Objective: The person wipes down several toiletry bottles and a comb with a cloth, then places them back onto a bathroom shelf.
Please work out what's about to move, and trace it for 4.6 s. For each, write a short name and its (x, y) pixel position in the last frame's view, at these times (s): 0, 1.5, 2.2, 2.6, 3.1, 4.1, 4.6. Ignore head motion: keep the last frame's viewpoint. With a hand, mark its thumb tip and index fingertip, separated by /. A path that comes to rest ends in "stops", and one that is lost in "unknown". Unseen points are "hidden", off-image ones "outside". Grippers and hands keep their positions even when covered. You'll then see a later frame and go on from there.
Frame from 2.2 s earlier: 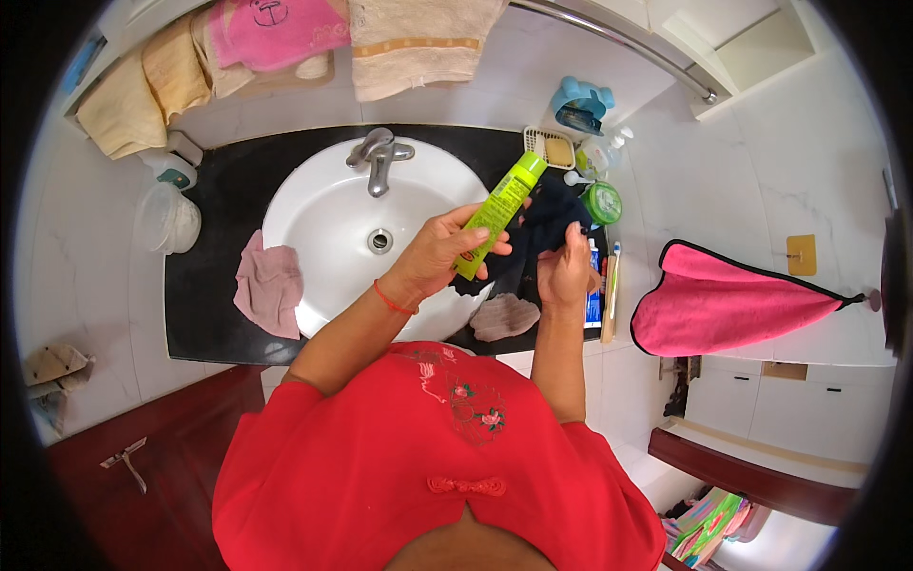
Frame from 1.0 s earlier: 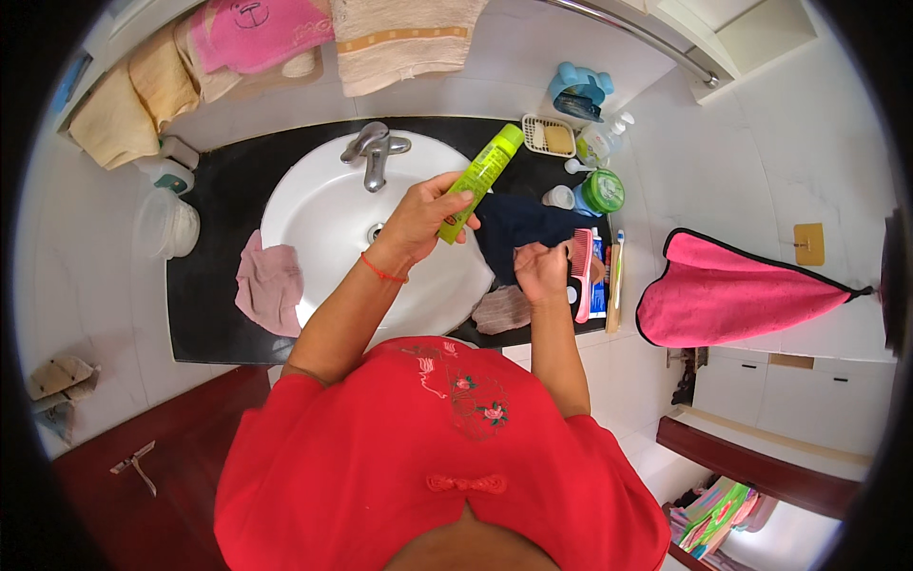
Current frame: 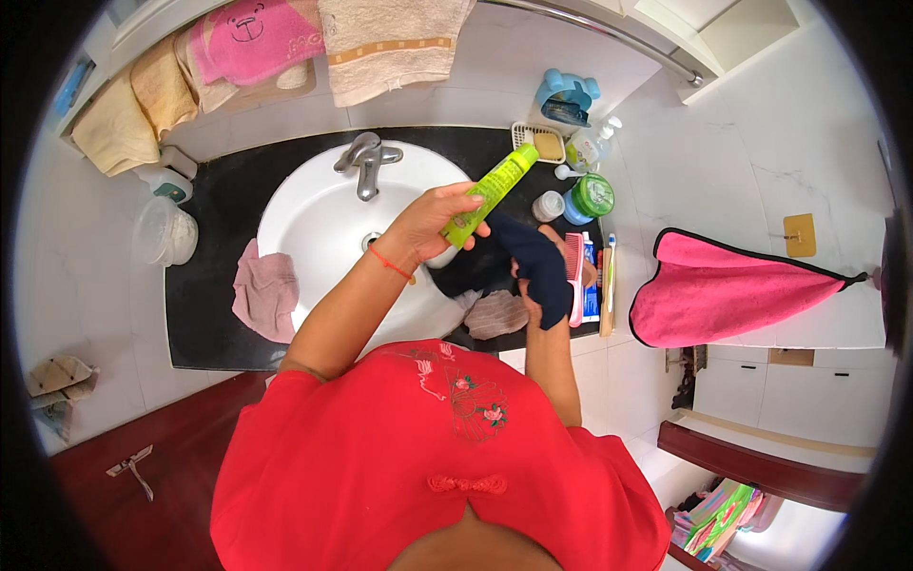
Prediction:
lime green tube: (491, 193) (539, 236) (515, 284) (501, 287) (491, 241) (504, 229) (474, 246)
dark navy cloth: (522, 260) (558, 233) (521, 248) (530, 251) (533, 222) (531, 247) (539, 250)
left hand: (480, 196)/(493, 195) (508, 259)/(513, 254) (468, 304)/(498, 327) (455, 314)/(504, 329) (482, 272)/(481, 248) (478, 265)/(481, 231) (458, 259)/(465, 241)
right hand: (518, 249)/(509, 230) (563, 220)/(561, 225) (502, 251)/(515, 238) (512, 235)/(515, 234) (516, 206)/(511, 210) (511, 214)/(505, 215) (495, 255)/(498, 230)

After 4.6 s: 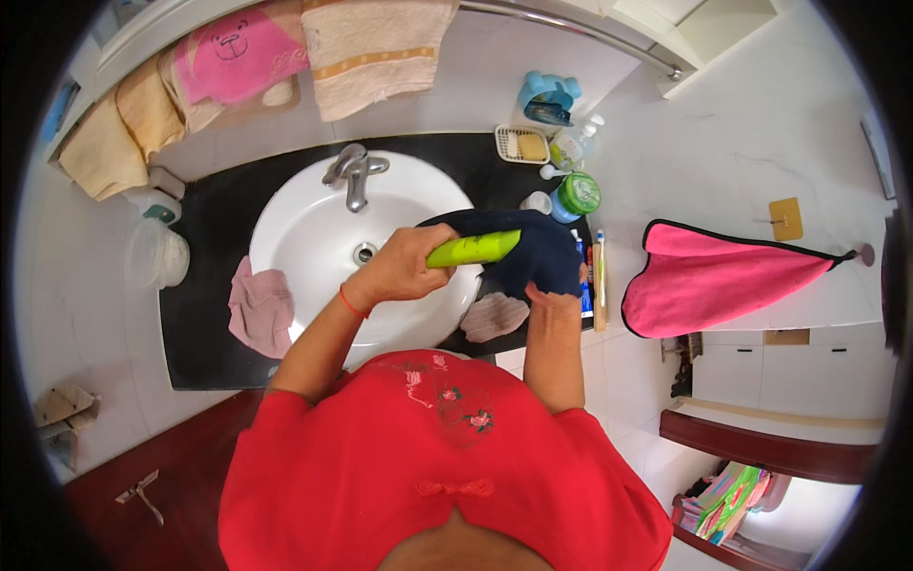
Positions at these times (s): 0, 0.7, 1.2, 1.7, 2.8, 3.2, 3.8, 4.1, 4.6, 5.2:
lime green tube: (465, 251) (442, 245) (431, 250) (435, 252) (433, 242) (435, 240) (436, 241) (436, 241) (441, 240) (445, 230)
dark navy cloth: (529, 251) (513, 256) (479, 278) (495, 270) (488, 265) (493, 266) (490, 266) (496, 266) (492, 264) (498, 253)
left hand: (450, 265)/(455, 248) (441, 263)/(438, 245) (419, 264)/(415, 249) (428, 259)/(421, 244) (423, 242)/(420, 230) (423, 242)/(420, 231) (417, 239)/(415, 229) (420, 236)/(416, 226) (421, 235)/(418, 226) (449, 251)/(438, 235)
right hand: (487, 259)/(488, 234) (480, 274)/(477, 252) (458, 277)/(463, 262) (455, 289)/(459, 260) (479, 258)/(476, 247) (466, 258)/(475, 246) (470, 253)/(471, 241) (469, 262)/(471, 253) (480, 252)/(477, 242) (492, 245)/(490, 228)

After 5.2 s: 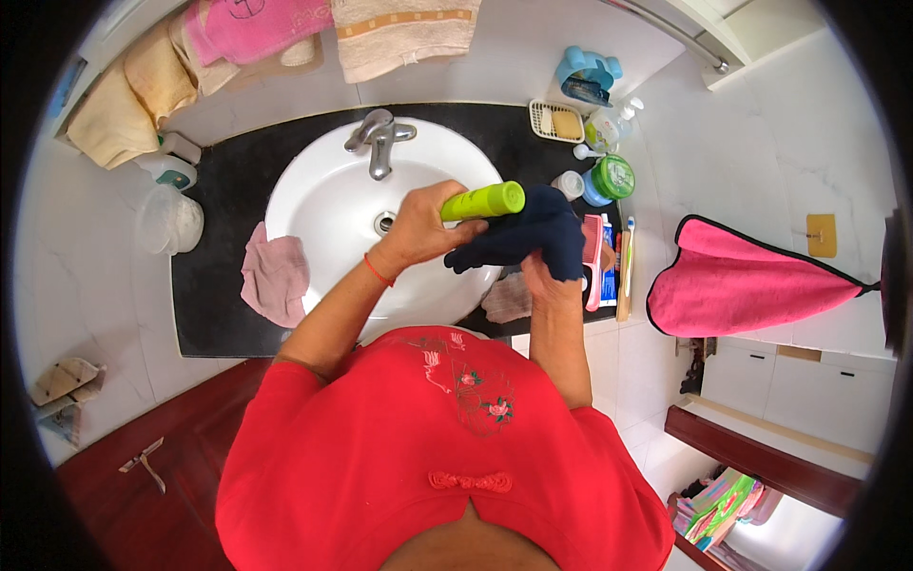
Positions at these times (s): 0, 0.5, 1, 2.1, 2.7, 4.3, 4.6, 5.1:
lime green tube: (474, 204) (481, 219) (466, 245) (492, 290) (498, 218) (490, 233) stops
dark navy cloth: (529, 234) (539, 238) (537, 253) (522, 257) (669, 260) (570, 247) stops
left hand: (476, 226)/(466, 209) (483, 243)/(469, 221) (474, 265)/(462, 241) (506, 306)/(499, 312) (516, 245)/(509, 240) (483, 249)/(479, 235) stops
right hand: (523, 225)/(523, 206) (514, 220)/(516, 199) (507, 249)/(505, 235) (547, 242)/(540, 243) (646, 237)/(630, 227) (545, 246)/(545, 236) (533, 242)/(541, 231) (528, 249)/(540, 235)

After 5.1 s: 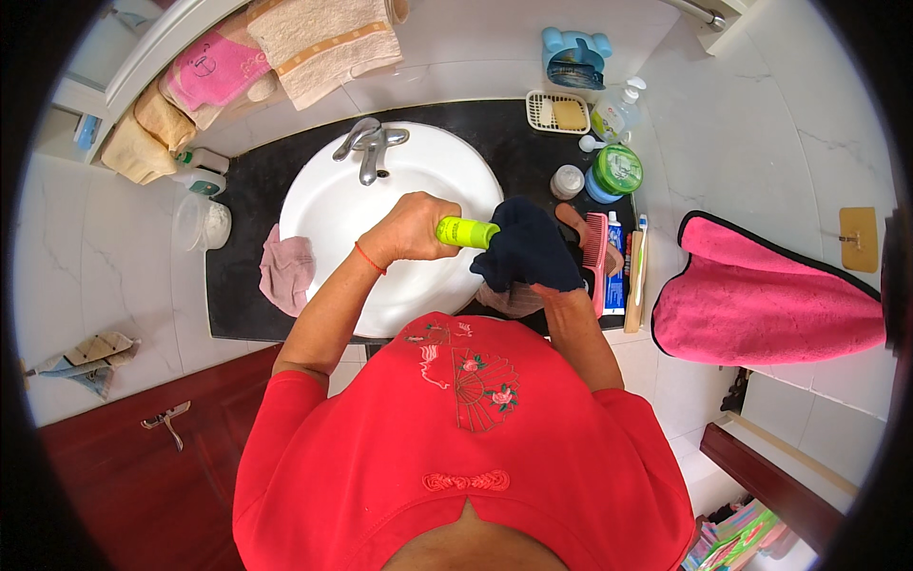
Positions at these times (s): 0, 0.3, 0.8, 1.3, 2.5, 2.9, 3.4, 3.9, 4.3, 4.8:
lime green tube: (458, 231) (457, 225) (469, 219) (463, 220) (478, 252) (446, 282) (428, 271) (436, 256) (435, 263) (426, 273)
dark navy cloth: (528, 248) (528, 245) (525, 246) (524, 249) (526, 296) (479, 329) (451, 326) (448, 312) (457, 305) (456, 303)
left hand: (454, 246)/(448, 234) (450, 237)/(444, 223) (472, 242)/(464, 220) (464, 231)/(458, 219) (473, 253)/(470, 241) (442, 281)/(438, 271) (423, 267)/(418, 260) (436, 267)/(429, 254) (418, 282)/(426, 256) (411, 300)/(420, 274)
right hand: (485, 252)/(499, 237) (488, 237)/(499, 228) (482, 234)/(484, 220) (488, 239)/(491, 226) (499, 280)/(507, 265) (463, 305)/(477, 298) (438, 303)/(450, 296) (431, 293)/(443, 268) (442, 274)/(447, 261) (443, 274)/(443, 261)

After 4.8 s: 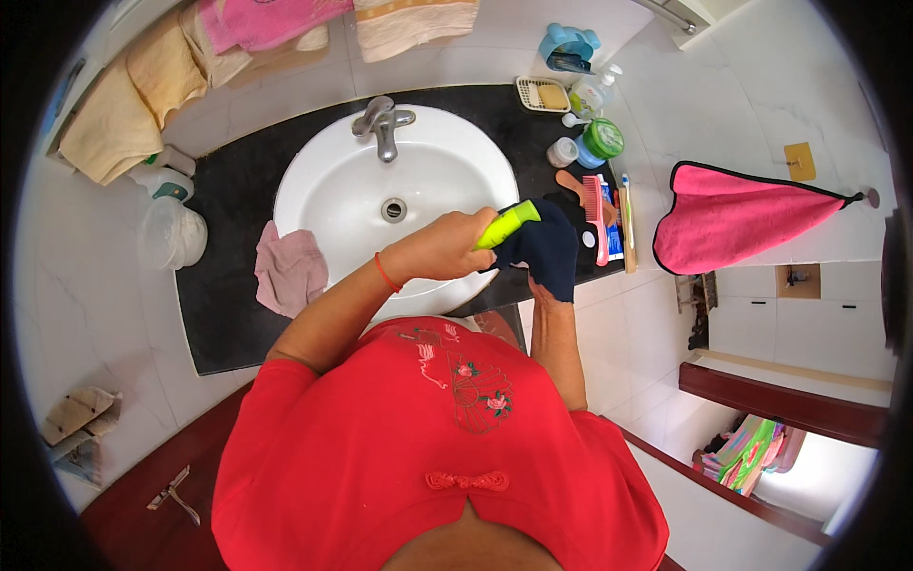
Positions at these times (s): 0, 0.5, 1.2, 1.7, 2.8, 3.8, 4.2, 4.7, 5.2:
lime green tube: (499, 228) (502, 226) (503, 232) (502, 235) (503, 239) (501, 231) (495, 266) (494, 233) (477, 240)
dark navy cloth: (541, 247) (539, 247) (542, 248) (538, 247) (543, 253) (520, 226) (519, 229) (515, 243) (512, 259)
left hand: (489, 256)/(489, 232) (490, 252)/(489, 223) (482, 260)/(486, 225) (479, 260)/(483, 226) (473, 263)/(479, 231) (492, 253)/(485, 253) (490, 297)/(506, 290) (484, 269)/(481, 246) (469, 256)/(469, 229)
right hand: (527, 222)/(520, 212) (521, 222)/(516, 213) (514, 234)/(526, 208) (514, 240)/(530, 204) (504, 250)/(524, 213) (517, 217)/(516, 199) (527, 218)/(518, 202) (480, 226)/(482, 212) (462, 263)/(486, 209)

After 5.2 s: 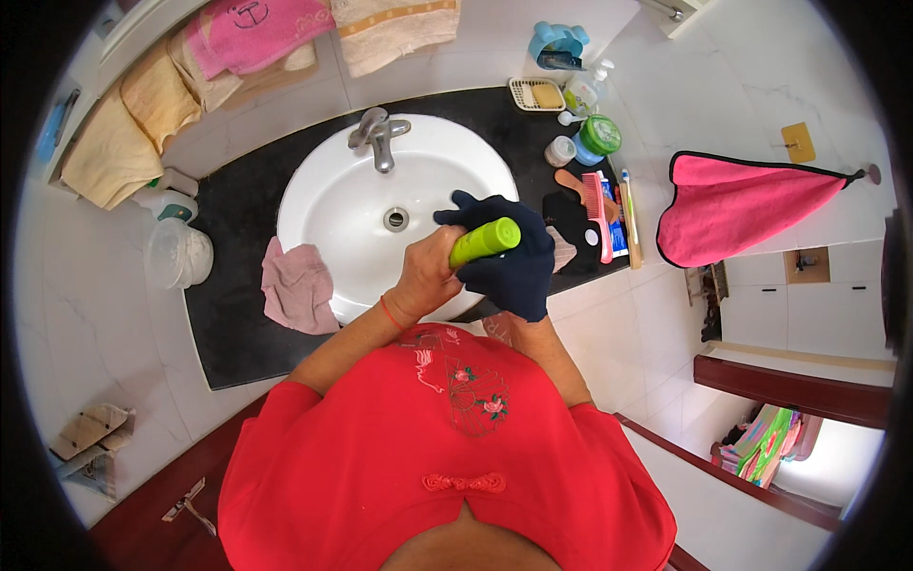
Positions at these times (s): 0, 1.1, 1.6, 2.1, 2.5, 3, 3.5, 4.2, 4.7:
lime green tube: (476, 246) (445, 228) (444, 233) (451, 235) (452, 235) (452, 234) (453, 240) (452, 240) (451, 249)
dark navy cloth: (509, 263) (496, 258) (486, 273) (489, 273) (487, 270) (491, 269) stops
left hand: (470, 262)/(467, 235) (451, 231)/(445, 218) (432, 217)/(433, 207) (439, 223)/(439, 215) (438, 228)/(441, 221) (440, 229)/(442, 223) (436, 234)/(441, 228) (438, 239)/(440, 232) (442, 257)/(441, 248)
right hand: (460, 269)/(481, 214) (461, 248)/(462, 227) (463, 257)/(471, 245) (468, 260)/(479, 244) (469, 255)/(476, 242) (470, 263)/(480, 246) (472, 262)/(480, 248) (477, 254)/(482, 246) (464, 275)/(465, 256)

